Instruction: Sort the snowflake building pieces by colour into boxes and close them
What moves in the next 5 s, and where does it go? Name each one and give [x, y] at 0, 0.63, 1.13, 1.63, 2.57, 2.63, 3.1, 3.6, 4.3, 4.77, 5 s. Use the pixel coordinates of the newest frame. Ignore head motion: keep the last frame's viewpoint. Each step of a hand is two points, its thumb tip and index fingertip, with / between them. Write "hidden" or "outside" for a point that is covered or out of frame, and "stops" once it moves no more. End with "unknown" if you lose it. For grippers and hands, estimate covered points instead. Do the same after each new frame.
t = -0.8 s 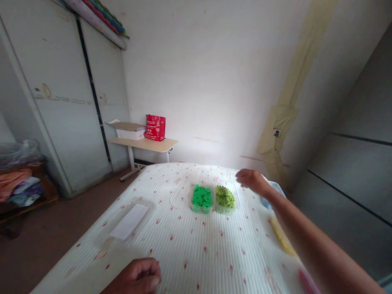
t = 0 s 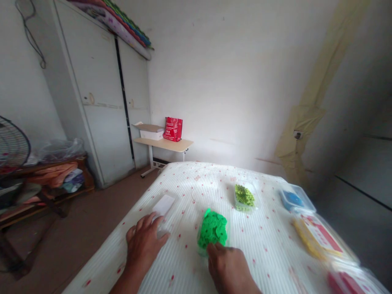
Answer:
clear box of dark green pieces: [213, 231] [211, 260] stops
clear lid with dark red label: [160, 210] [161, 209] [163, 210] [170, 206] [215, 249] [216, 251] [212, 247] stops
left hand: [163, 232]/[163, 220] [158, 227]/[162, 220] [152, 224]/[156, 215] [152, 226]/[154, 217] [195, 250]/[193, 251] [196, 251]/[193, 251] [193, 242]/[193, 237] [201, 220]/[198, 224] [205, 215]/[200, 222] stops
right hand: [218, 256]/[212, 259] [240, 236]/[238, 240] [242, 234]/[239, 239] [243, 233]/[240, 238] [235, 226]/[234, 216] [235, 228]/[234, 218] [234, 232]/[233, 223] unknown

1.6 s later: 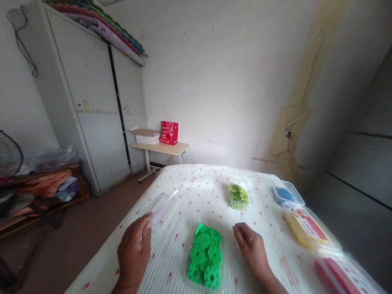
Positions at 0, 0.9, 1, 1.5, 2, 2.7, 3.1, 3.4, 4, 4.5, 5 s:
clear lid with dark red label: [165, 207] [209, 245] [210, 246] [207, 244] stops
left hand: [148, 226]/[151, 218] [190, 246]/[189, 248] [191, 247]/[189, 248] [189, 240]/[189, 235] [196, 219]/[193, 223] [200, 214]/[196, 221] [200, 215]/[194, 222] [200, 214]/[195, 222] [191, 239]/[184, 250] [192, 245]/[185, 255] [193, 243]/[189, 251]
right hand: [236, 228]/[233, 234] [228, 221]/[228, 213] [228, 224]/[228, 215] [228, 229]/[227, 220] unknown

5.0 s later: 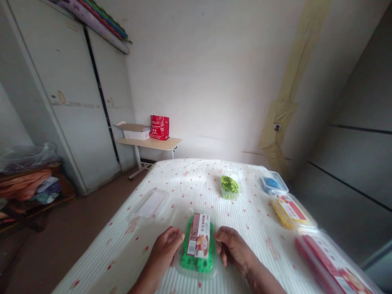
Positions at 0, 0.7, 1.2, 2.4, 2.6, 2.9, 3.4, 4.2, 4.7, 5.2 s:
clear box of dark green pieces: [198, 244] [198, 244] [198, 244] [198, 244] [198, 244] [198, 244] [203, 247] [256, 207] [260, 175] [247, 175]
clear lid with dark red label: [199, 235] [199, 235] [199, 235] [200, 236] [199, 237] [200, 235] [205, 237] [258, 202] [260, 170] [248, 170]
left hand: [185, 233]/[182, 240] [186, 233]/[181, 241] [186, 233]/[182, 241] [186, 236]/[184, 232] [186, 236]/[185, 231] [185, 233]/[186, 235] [193, 241]/[193, 245] [206, 244]/[208, 243] [219, 194]/[217, 196] [217, 187]/[214, 185]
right hand: [216, 235]/[219, 244] [214, 208]/[217, 215] [213, 211]/[216, 215] [212, 225]/[215, 225] [211, 225]/[215, 225] [214, 220]/[215, 224] [221, 253]/[225, 260] [275, 215]/[278, 221] [269, 181]/[271, 182] [253, 176]/[253, 177]

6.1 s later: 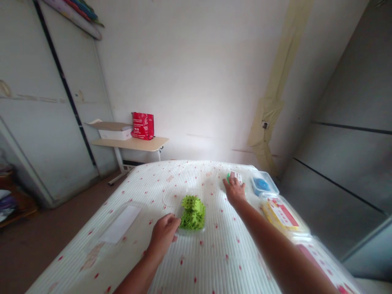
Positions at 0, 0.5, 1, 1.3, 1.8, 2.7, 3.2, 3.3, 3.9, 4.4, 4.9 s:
clear box of lime green pieces: [193, 214] [192, 221] [178, 259] [179, 259] [179, 259] [179, 259] [179, 259] [179, 259] [178, 259] [177, 263] [177, 263]
clear lid with pink-red label: [120, 224] [120, 224] [120, 224] [120, 224] [120, 225] [178, 237] [180, 246] stops
left hand: [180, 221]/[176, 226] [178, 227]/[174, 234] [156, 262]/[149, 279] [119, 254]/[122, 237] [116, 252]/[119, 245] [146, 251]/[148, 262] [149, 264]/[143, 278] [149, 265]/[144, 280] [154, 260]/[146, 277] [156, 270]/[167, 254] [157, 267]/[168, 249]
right hand: [229, 187]/[223, 181] [233, 187]/[227, 181] [200, 207]/[198, 197] [218, 209]/[216, 206] [220, 215]/[218, 214] [205, 218]/[202, 209] [203, 218]/[197, 217] [202, 217]/[197, 217] [200, 218]/[198, 223] stops

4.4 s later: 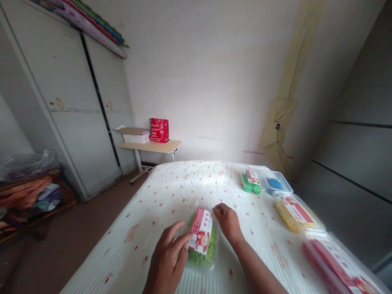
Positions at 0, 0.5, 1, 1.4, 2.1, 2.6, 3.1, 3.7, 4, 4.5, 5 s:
clear lid with pink-red label: [201, 230] [201, 231] [193, 231] [180, 221] [180, 221] [179, 220] [188, 229] [199, 231] [200, 231] stops
small bunch of lime green snowflake pieces: hidden hidden hidden [207, 230] [214, 218] [206, 229] hidden hidden hidden hidden hidden
left hand: [183, 245]/[191, 234] [183, 244]/[190, 232] [179, 233]/[180, 228] [171, 229]/[170, 223] [169, 230]/[168, 224] [168, 230]/[167, 223] [173, 231]/[174, 227] [183, 238]/[183, 223] [184, 234]/[183, 225] [182, 239]/[184, 225] [184, 242]/[185, 222]
right hand: [216, 208]/[214, 213] [216, 209]/[214, 215] [213, 202]/[209, 200] [204, 238]/[206, 221] [215, 218]/[211, 209] [205, 222]/[203, 230] [222, 212]/[218, 213] [219, 212]/[216, 209] [218, 211]/[216, 212] stops

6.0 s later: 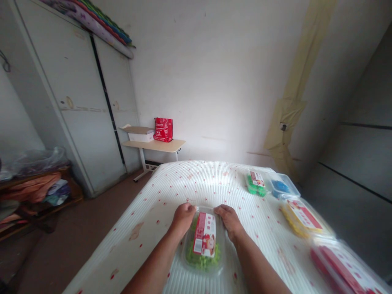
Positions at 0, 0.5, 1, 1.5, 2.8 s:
left hand: [198, 208]/[194, 214] [190, 215]/[184, 227] [185, 253]/[179, 273] [184, 253]/[180, 272] [177, 239]/[175, 225]
right hand: [215, 210]/[217, 214] [223, 214]/[227, 228] [222, 266]/[223, 269] [221, 265]/[224, 265] [227, 243]/[226, 246]

